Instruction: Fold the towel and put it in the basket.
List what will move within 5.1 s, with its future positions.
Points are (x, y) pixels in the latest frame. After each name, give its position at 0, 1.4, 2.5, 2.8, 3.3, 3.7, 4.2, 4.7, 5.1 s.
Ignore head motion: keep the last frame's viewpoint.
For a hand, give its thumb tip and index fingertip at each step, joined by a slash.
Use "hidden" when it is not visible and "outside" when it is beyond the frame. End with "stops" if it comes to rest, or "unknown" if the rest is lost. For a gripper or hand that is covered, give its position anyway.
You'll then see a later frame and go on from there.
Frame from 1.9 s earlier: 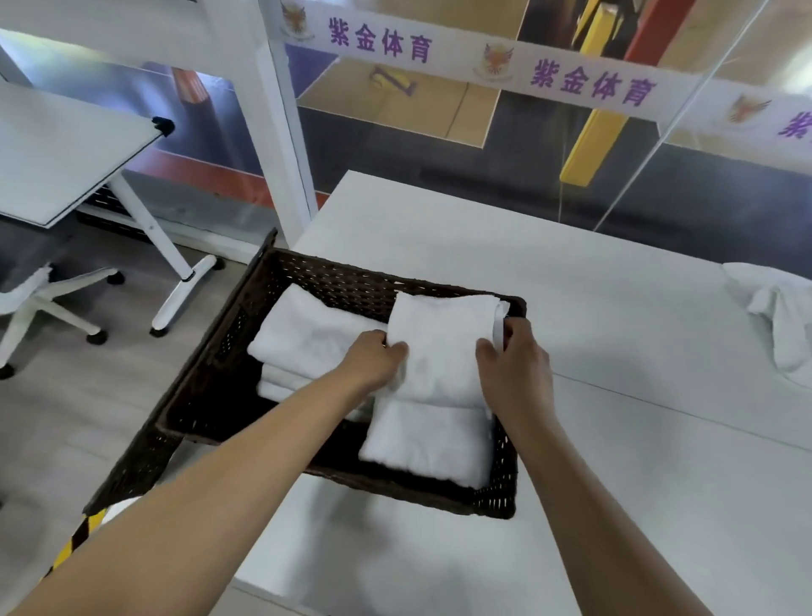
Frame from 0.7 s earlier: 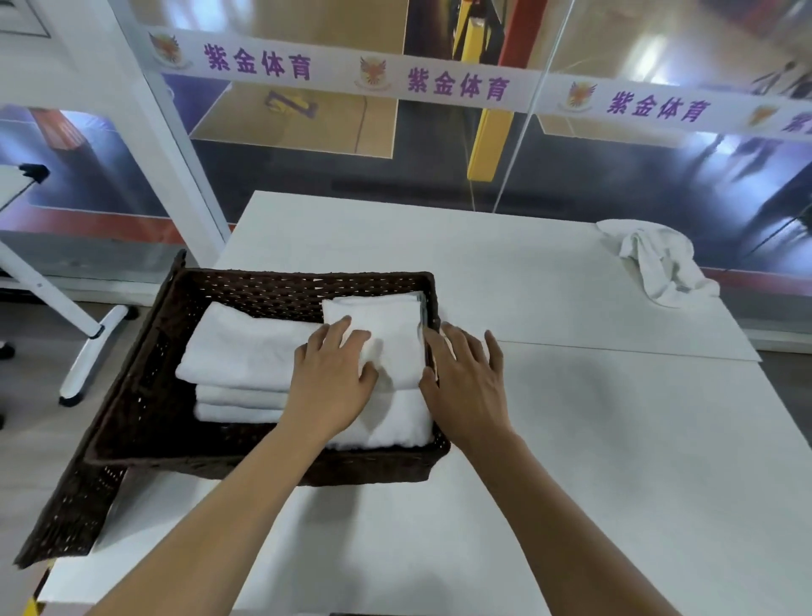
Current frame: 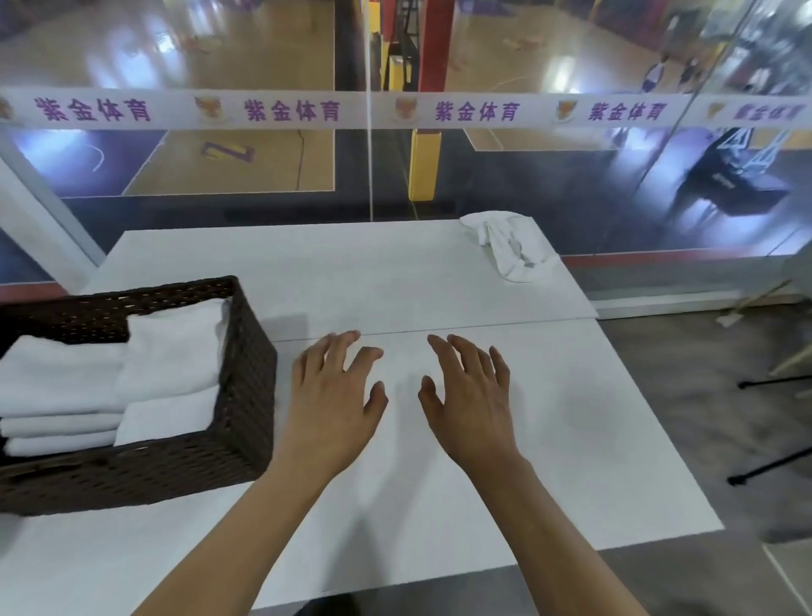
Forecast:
white towel with label: (511, 244) (511, 244) (503, 318) (498, 338) (495, 380) (516, 422) (523, 438) (479, 363) (494, 361)
left hand: (374, 389)/(373, 360) (496, 287)/(493, 281) (481, 362)/(480, 347) (477, 396)/(478, 369) (492, 439)/(472, 438) (498, 395)/(490, 385) (455, 366)/(457, 360) (427, 267)/(427, 256) (403, 310)/(414, 306)
right hand: (431, 379)/(438, 339) (522, 278)/(523, 258) (498, 395)/(485, 380) (512, 394)/(500, 382) (549, 403)/(541, 376) (568, 390)/(573, 381) (585, 404)/(586, 403) (609, 350)/(607, 351) (686, 336)/(682, 345)

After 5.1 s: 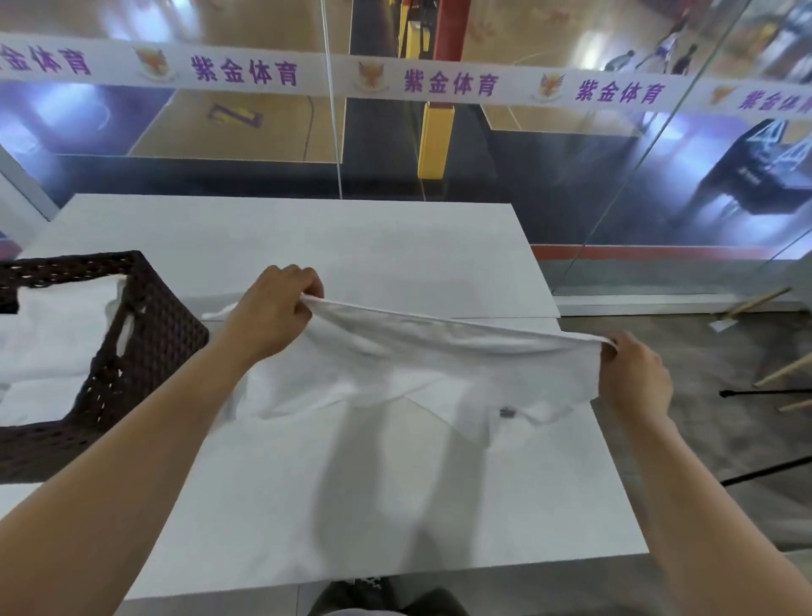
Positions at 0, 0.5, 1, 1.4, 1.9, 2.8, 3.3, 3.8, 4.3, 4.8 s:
white towel with label: (412, 362) (449, 403) (458, 460) (419, 415) (409, 383) (413, 381) (409, 382) (425, 392) (430, 394) (437, 393)
left hand: (299, 301)/(312, 298) (205, 338)/(217, 328) (160, 361)/(172, 333) (269, 325)/(273, 318) (309, 317)/(304, 295) (333, 353)/(335, 322) (496, 468)/(501, 441) (551, 537)/(549, 493) (559, 531)/(562, 494) (553, 467)/(548, 470)
right hand: (619, 351)/(614, 360) (709, 381)/(693, 364) (772, 371)/(765, 362) (587, 329)/(585, 321) (521, 322)/(536, 306) (503, 401)/(517, 372) (538, 438)/(538, 405) (569, 448)/(555, 428) (562, 376)/(563, 364) (541, 349)/(548, 358)

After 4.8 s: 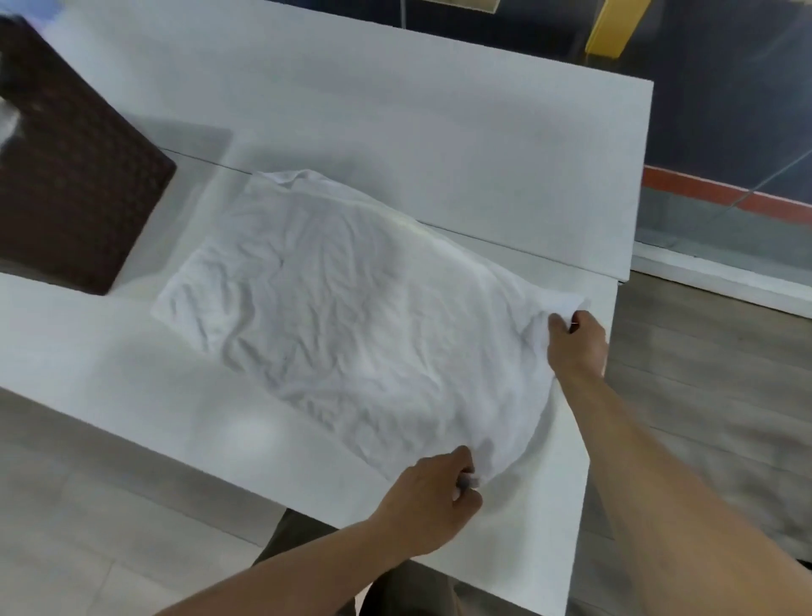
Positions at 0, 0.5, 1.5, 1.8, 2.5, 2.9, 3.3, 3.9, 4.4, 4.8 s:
white towel with label: (368, 324) (300, 300) (243, 243) (263, 256) (260, 264) (201, 284) (168, 307) (196, 273) (238, 270) (250, 275)
left hand: (465, 480)/(456, 480) (291, 383)/(287, 393) (155, 274)/(155, 285) (165, 283)/(156, 292) (159, 301)/(153, 312) (103, 329)/(119, 293) (50, 335)/(60, 352) (115, 245)/(116, 257) (188, 258)/(195, 236) (221, 309)/(234, 268)
right hand: (560, 317)/(563, 333) (452, 202)/(461, 225) (271, 127)/(258, 134) (275, 184)/(279, 175) (303, 358)/(310, 372) (275, 385)/(298, 370) (276, 427)/(271, 405) (310, 283)/(306, 299) (332, 262)/(338, 271) (321, 287)/(331, 302)

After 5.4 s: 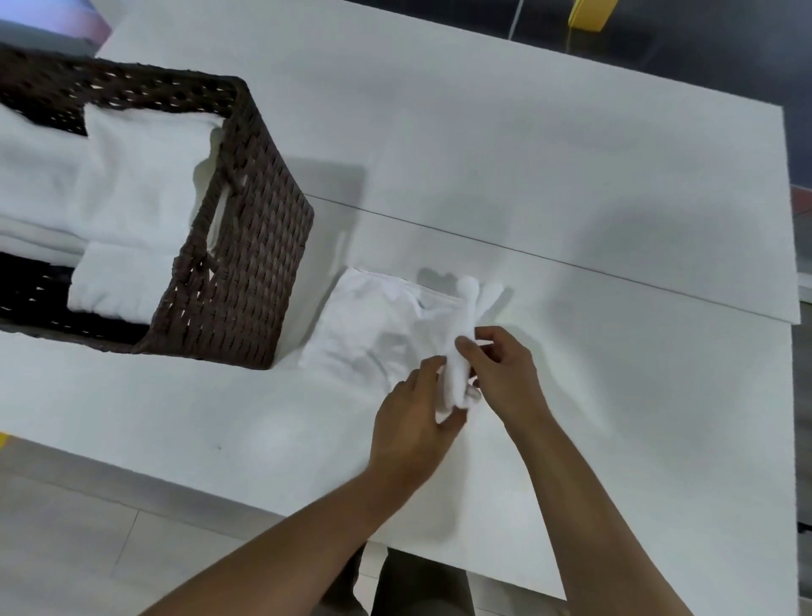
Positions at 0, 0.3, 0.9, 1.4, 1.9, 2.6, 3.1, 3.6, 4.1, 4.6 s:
white towel with label: (403, 337) (377, 328) (358, 338) (357, 339) (340, 341) (374, 354) (340, 360) (44, 286) outside outside
left hand: (458, 398)/(451, 370) (348, 362)/(357, 358) (341, 367)/(326, 371) (306, 352)/(309, 341) (300, 362)/(278, 366) (317, 352)/(320, 370) (247, 387)/(251, 352) outside outside outside
right hand: (461, 337)/(460, 333) (408, 332)/(402, 321) (414, 329)/(419, 299) (381, 316)/(374, 309) (359, 294)/(366, 287) (409, 316)/(421, 325) (414, 317)/(428, 319) (153, 247)/(174, 233) outside/(17, 91) (16, 168)/(29, 100)

